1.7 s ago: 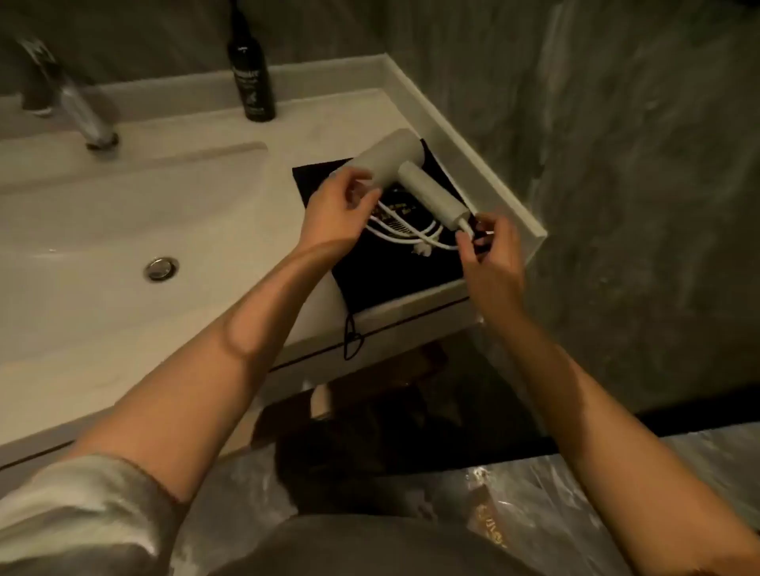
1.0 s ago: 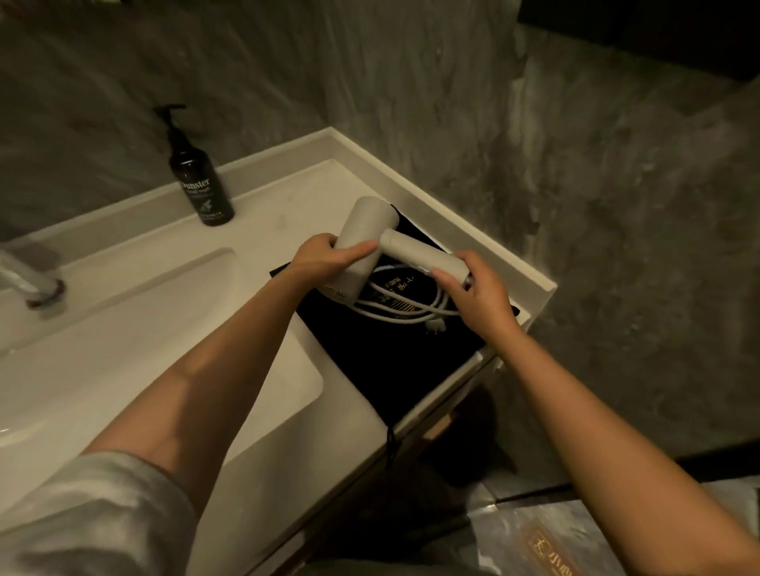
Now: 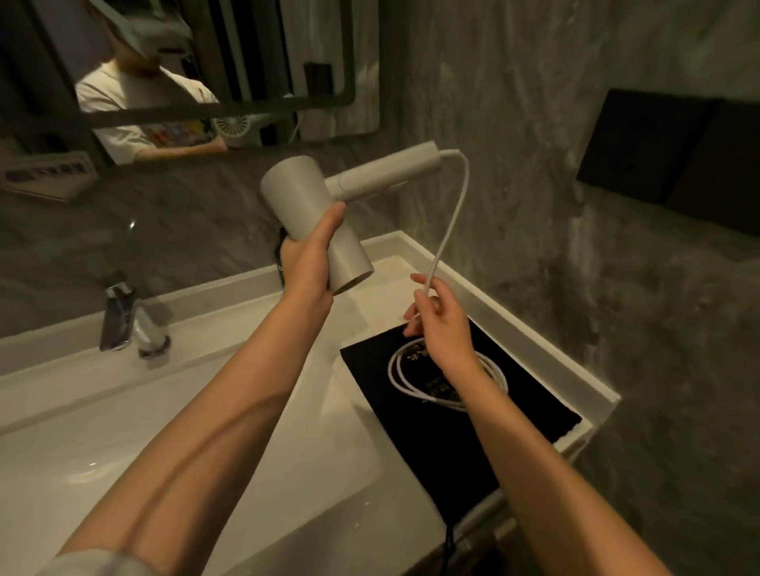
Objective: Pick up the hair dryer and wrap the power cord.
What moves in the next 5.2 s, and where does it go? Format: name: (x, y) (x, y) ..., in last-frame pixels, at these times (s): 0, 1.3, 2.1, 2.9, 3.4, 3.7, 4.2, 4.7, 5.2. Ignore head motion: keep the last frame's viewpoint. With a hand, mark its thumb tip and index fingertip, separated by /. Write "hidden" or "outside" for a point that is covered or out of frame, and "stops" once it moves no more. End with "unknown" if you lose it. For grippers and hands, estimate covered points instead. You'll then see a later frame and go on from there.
white hair dryer with cord: (323, 208) (292, 136) (299, 156) (273, 143) (281, 105) (224, 104) (261, 138) (269, 107) (268, 145)
left hand: (342, 209)/(317, 228) (332, 150)/(288, 147) (319, 187)/(290, 146) (293, 171)/(227, 119) (308, 132)/(291, 124) (265, 123)/(191, 109) (280, 173)/(230, 116) (298, 126)/(279, 130) (288, 175)/(219, 134)
right hand: (422, 291)/(410, 279) (379, 178)/(362, 175) (388, 88)/(377, 80) (403, 106)/(393, 103) (369, 144)/(356, 159) (372, 194)/(356, 201) (416, 115)/(402, 122) (368, 144)/(351, 162) (395, 149)/(387, 151)

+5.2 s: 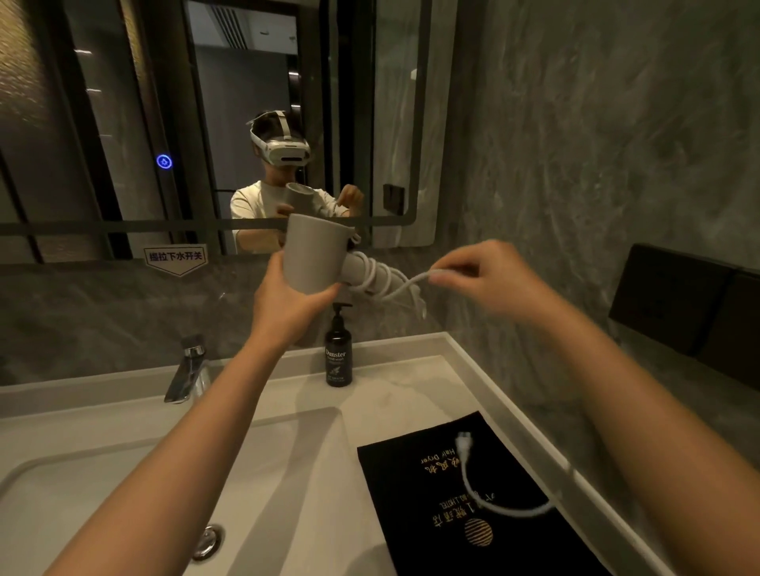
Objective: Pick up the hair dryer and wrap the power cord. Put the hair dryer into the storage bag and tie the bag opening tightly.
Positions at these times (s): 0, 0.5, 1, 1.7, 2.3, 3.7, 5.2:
white hair dryer with cord: (331, 259) (340, 258) (311, 219) (341, 249) (322, 236) (353, 289) (454, 487)
left hand: (341, 284)/(297, 248) (346, 284)/(337, 254) (331, 239)/(282, 214) (348, 274)/(343, 252) (339, 256)/(286, 224) (360, 316)/(340, 279) (480, 420)/(485, 372)
right hand: (428, 276)/(422, 276) (425, 253)/(414, 248) (400, 296)/(390, 302) (425, 232)/(419, 243) (399, 314)/(396, 320) (447, 295)/(445, 294) (464, 398)/(471, 390)

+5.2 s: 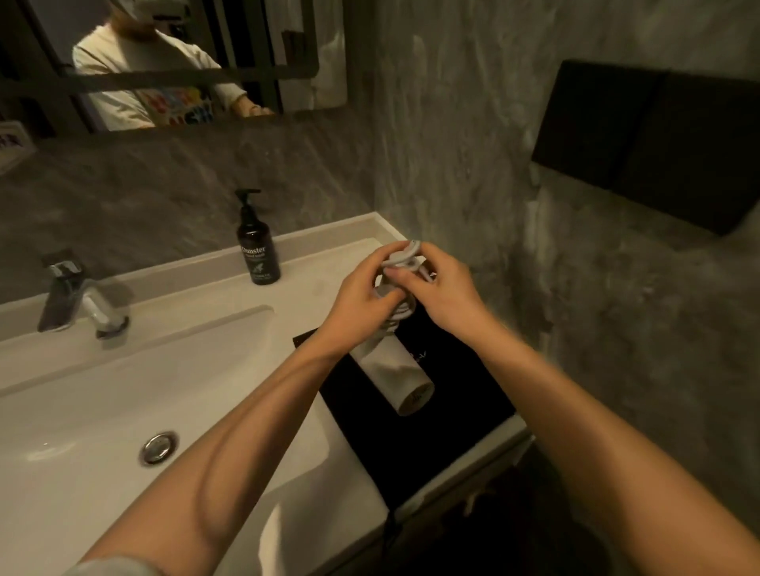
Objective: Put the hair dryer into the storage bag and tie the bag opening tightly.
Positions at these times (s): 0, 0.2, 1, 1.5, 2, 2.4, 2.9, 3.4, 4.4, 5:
white hair dryer with cord: (384, 354) (394, 363) (379, 357) (376, 362) (378, 360) (375, 362) (370, 366) (365, 370) (368, 365) (366, 353)
left hand: (405, 289)/(408, 240) (417, 297)/(423, 258) (385, 293)/(380, 257) (387, 302)/(385, 270) (385, 300)/(386, 265) (396, 304)/(394, 259) (409, 305)/(403, 271) (411, 303)/(400, 276) (397, 278)/(380, 303) (411, 292)/(413, 265)
right hand: (386, 270)/(394, 262) (404, 284)/(414, 270) (392, 314)/(396, 283) (404, 285)/(398, 278) (385, 286)/(397, 271) (380, 287)/(377, 259) (374, 273)/(398, 277) (375, 261)/(376, 272) (367, 250)/(377, 259) (370, 249)/(382, 260)

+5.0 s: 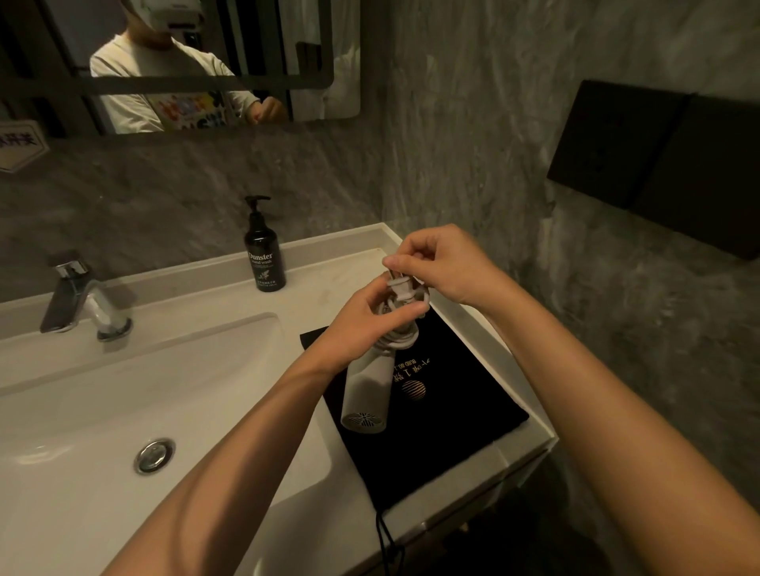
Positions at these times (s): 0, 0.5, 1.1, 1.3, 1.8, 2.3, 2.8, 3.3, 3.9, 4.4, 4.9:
white hair dryer with cord: (374, 366) (377, 362) (378, 365) (379, 364) (385, 354) (396, 351) (445, 383) (506, 443) (441, 492) (416, 495) (417, 429)
black drawstring storage bag: (410, 392) (410, 392) (410, 392) (410, 392) (410, 392) (410, 392) (410, 392) (417, 414) (412, 416) (412, 446) (406, 421)
left hand: (422, 305)/(424, 278) (424, 300)/(425, 294) (428, 312)/(427, 292) (429, 315)/(429, 292) (379, 319)/(360, 302) (396, 331)/(388, 341) (409, 334)/(408, 344) (430, 486)/(406, 453) (383, 415)/(381, 404) (383, 414)/(389, 405) (393, 423)/(402, 419)
right hand: (382, 260)/(393, 272) (376, 259)/(387, 270) (418, 248)/(418, 261) (413, 262)/(413, 313) (426, 300)/(426, 323) (449, 389)/(465, 407) (502, 434)/(500, 420) (583, 516)/(571, 490) (541, 561)/(519, 560) (512, 550)/(486, 551) (475, 461)/(460, 465)

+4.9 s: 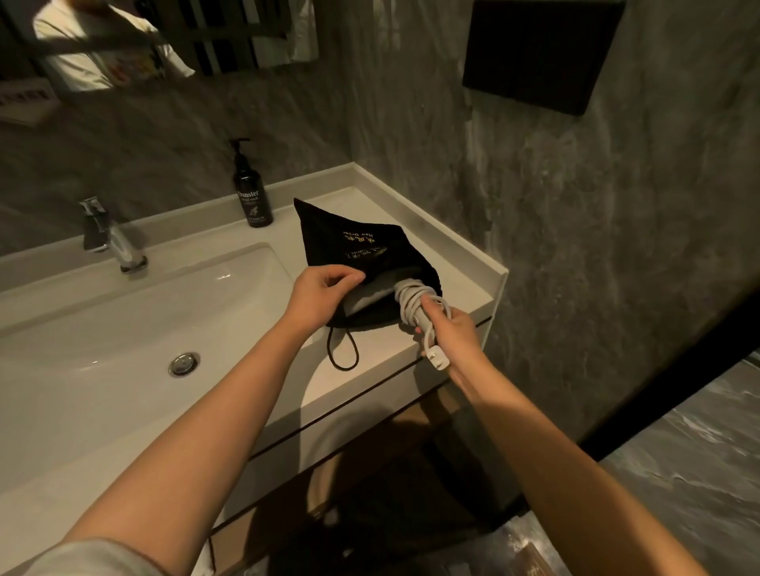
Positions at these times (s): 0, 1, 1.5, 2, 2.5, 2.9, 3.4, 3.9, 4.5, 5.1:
white hair dryer with cord: (382, 289) (396, 295) (385, 301) (389, 307) (396, 298) (390, 233) hidden hidden hidden hidden
black drawstring storage bag: (366, 259) (361, 262) (357, 258) (355, 268) (371, 259) (388, 241) (383, 213) (371, 216) (367, 217) (380, 224)
left hand: (361, 274)/(368, 274) (365, 282)/(376, 283) (354, 275)/(365, 281) (342, 327)/(313, 308) (341, 276)/(339, 283) (309, 203)/(312, 204) (281, 123)/(289, 134) (299, 171)/(282, 192) (301, 16)/(303, 50) (162, 14)/(175, 23)
right hand: (421, 296)/(414, 308) (404, 321)/(411, 326) (391, 298)/(394, 299) (422, 296)/(436, 279) (442, 269)/(433, 271) (466, 195)/(461, 199) (460, 132)/(460, 142) (443, 138)/(437, 149) (338, 116)/(343, 90) (356, 151)/(355, 157)

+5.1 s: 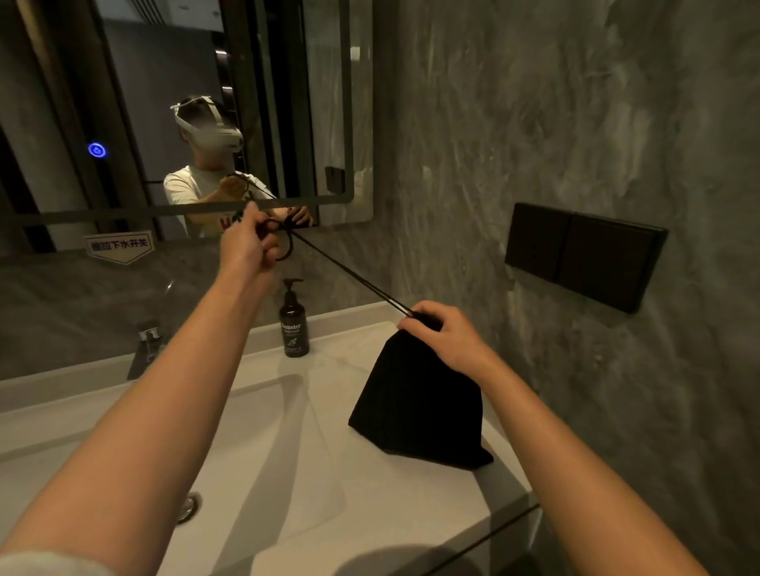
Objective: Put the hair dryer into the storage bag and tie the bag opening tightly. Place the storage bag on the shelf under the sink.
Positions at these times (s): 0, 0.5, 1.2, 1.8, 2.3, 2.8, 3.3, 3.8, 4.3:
black drawstring storage bag: (422, 398) (421, 400) (422, 398) (401, 393) (398, 404) (361, 432) (347, 453) (378, 463) outside
left hand: (255, 209)/(264, 217) (381, 295)/(380, 291) (406, 270)/(397, 294) (435, 347)/(428, 312) (408, 365)/(414, 360) (397, 386)/(405, 385) (372, 381)/(361, 342) (346, 467)/(354, 455) outside
right hand: (403, 320)/(401, 324) (406, 306)/(404, 322) (406, 320)/(409, 319) (428, 271)/(422, 285) (420, 286)/(425, 296) (390, 403)/(416, 396) (397, 435)/(406, 429) (423, 524)/(422, 502) outside

